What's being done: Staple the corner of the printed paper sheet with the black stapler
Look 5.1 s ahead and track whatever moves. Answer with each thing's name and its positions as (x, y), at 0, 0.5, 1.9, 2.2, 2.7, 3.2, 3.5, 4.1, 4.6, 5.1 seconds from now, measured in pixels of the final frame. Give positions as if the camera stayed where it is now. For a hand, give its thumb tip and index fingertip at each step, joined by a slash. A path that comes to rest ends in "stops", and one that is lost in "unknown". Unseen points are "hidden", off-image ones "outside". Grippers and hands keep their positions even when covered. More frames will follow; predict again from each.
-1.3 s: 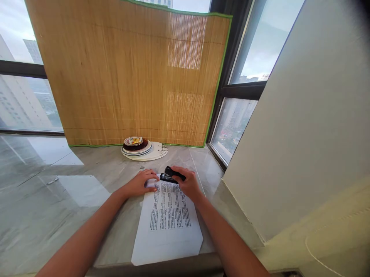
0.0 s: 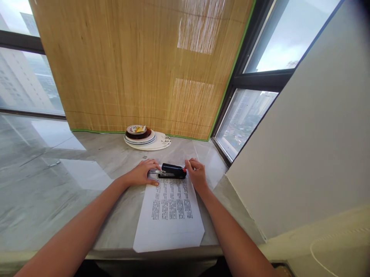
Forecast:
black stapler with red button: (173, 172) (170, 166) (167, 193) (167, 193) (167, 193) (164, 193) (177, 166) (174, 169) (175, 169) (176, 173)
small strip of staples: (145, 158) (145, 158) (145, 158) (145, 158) (145, 157) (144, 152) (149, 153) (157, 165) hidden hidden
small strip of staples: hidden hidden hidden (162, 170) (197, 165) (193, 162) stops
left hand: (159, 186)/(161, 172) (151, 153)/(159, 159) (162, 169)/(165, 163) (162, 166)/(166, 161) (142, 159)/(146, 159) (146, 153)/(146, 151) (150, 154)/(149, 152) (164, 168)/(164, 167) (162, 169)/(165, 167) (163, 172)/(164, 167)
right hand: (185, 163)/(184, 169) (175, 170)/(166, 167) (162, 176)/(161, 172) (164, 172)/(165, 170) (194, 164)/(192, 163) (163, 201)/(159, 188) (176, 171)/(177, 164) (172, 174)/(172, 166) (172, 175)/(173, 166) (173, 178)/(173, 169)

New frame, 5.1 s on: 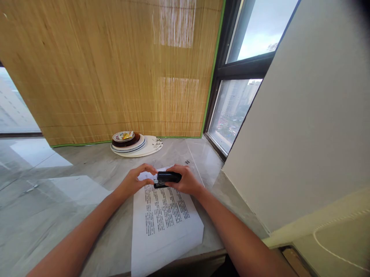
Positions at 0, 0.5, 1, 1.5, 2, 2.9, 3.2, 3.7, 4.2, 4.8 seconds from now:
black stapler with red button: (168, 178) (182, 166) (189, 177) (189, 179) (188, 180) (181, 183) (180, 183) (181, 185) (187, 181) (174, 179)
printed paper sheet: (165, 218) (165, 218) (158, 211) (158, 221) stops
left hand: (155, 180)/(156, 174) (161, 183)/(166, 173) (162, 197)/(179, 188) (160, 201)/(179, 190) (163, 202)/(180, 190) (166, 204)/(180, 193) (166, 205)/(181, 193) (166, 205)/(180, 193) (165, 203)/(181, 192) (141, 160)/(147, 160)
right hand: (166, 185)/(165, 175) (178, 171)/(179, 164) (187, 180)/(184, 173) (188, 181)/(183, 176) (188, 183)/(181, 178) (176, 186)/(168, 180) (176, 187)/(169, 180) (176, 188)/(169, 183) (187, 184)/(184, 179) (171, 185)/(175, 181)

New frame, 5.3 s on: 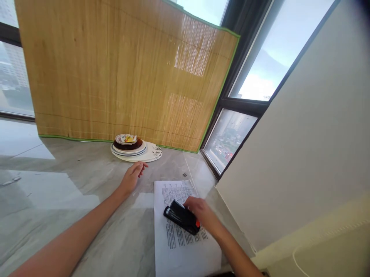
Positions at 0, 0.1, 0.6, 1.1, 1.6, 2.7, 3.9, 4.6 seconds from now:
black stapler with red button: (182, 217) (183, 217) (183, 217) (183, 217) (183, 217) (178, 173) (156, 194) (158, 196)
printed paper sheet: (184, 226) (184, 226) (150, 225) (122, 226) (161, 223) stops
left hand: (144, 164)/(147, 168) (144, 163)/(147, 167) (128, 157)/(131, 159) (110, 152)/(114, 156) (143, 176)/(146, 170) (150, 192)/(154, 187) (152, 208)/(152, 187) (152, 206)/(151, 186)
right hand: (182, 203)/(185, 209) (187, 189)/(187, 195) (154, 179)/(160, 170) (121, 194)/(115, 185) (159, 193)/(154, 184) (181, 177)/(181, 167) (159, 201)/(161, 190) (172, 188)/(177, 196)

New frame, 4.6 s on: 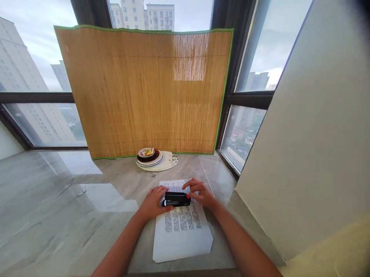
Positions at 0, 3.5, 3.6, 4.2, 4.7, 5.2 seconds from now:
left hand: (172, 209)/(170, 191) (155, 203)/(155, 210) (153, 196)/(154, 201) (151, 190)/(156, 188) (159, 207)/(161, 203) (160, 206)/(165, 204)
right hand: (187, 192)/(192, 200) (204, 182)/(202, 182) unknown

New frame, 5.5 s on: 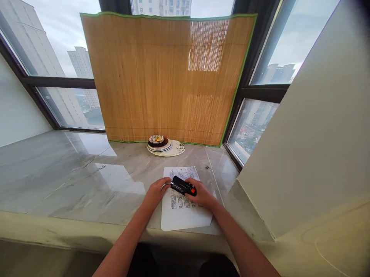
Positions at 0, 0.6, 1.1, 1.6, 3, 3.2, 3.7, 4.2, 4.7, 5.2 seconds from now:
black stapler with red button: (183, 187) (186, 189) (187, 189) (190, 191) (210, 175) (209, 176) (204, 175) (203, 176) (209, 175) (183, 184)
left hand: (169, 184)/(172, 182) (170, 187)/(172, 185) (173, 188)/(174, 189) (174, 191)/(175, 188) (191, 193)/(200, 185) (192, 194)/(201, 184) (193, 194)/(201, 185) (193, 195)/(201, 185) (192, 195)/(201, 180) (169, 154)/(170, 163)
right hand: (186, 195)/(184, 185) (186, 194)/(184, 188) (188, 192)/(187, 187) (192, 194)/(190, 188) (209, 178)/(207, 172) (207, 177)/(203, 169) (204, 177)/(197, 171) (205, 179)/(195, 172) (208, 177)/(206, 170) (186, 188)/(187, 180)

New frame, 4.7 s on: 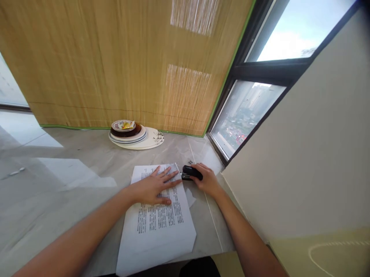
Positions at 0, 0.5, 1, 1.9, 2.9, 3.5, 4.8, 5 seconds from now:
black stapler with red button: (192, 173) (159, 192) (173, 210) (173, 210) (173, 210) (156, 183) (164, 171) (164, 170)
printed paper sheet: (158, 215) (158, 215) (158, 215) (130, 224) (166, 208) stops
left hand: (170, 204)/(183, 183) (140, 150)/(140, 162) (129, 145)/(123, 161) (118, 147)/(115, 163) (143, 158)/(146, 157) (154, 171)/(158, 171) (159, 184)/(161, 166) (159, 185)/(161, 167)
right hand: (191, 176)/(188, 168) (163, 196)/(164, 185) (182, 197)/(183, 193) (135, 168)/(140, 157) (160, 174)/(160, 175) (160, 188)/(155, 174) (166, 170)/(160, 163) (167, 170)/(160, 163)

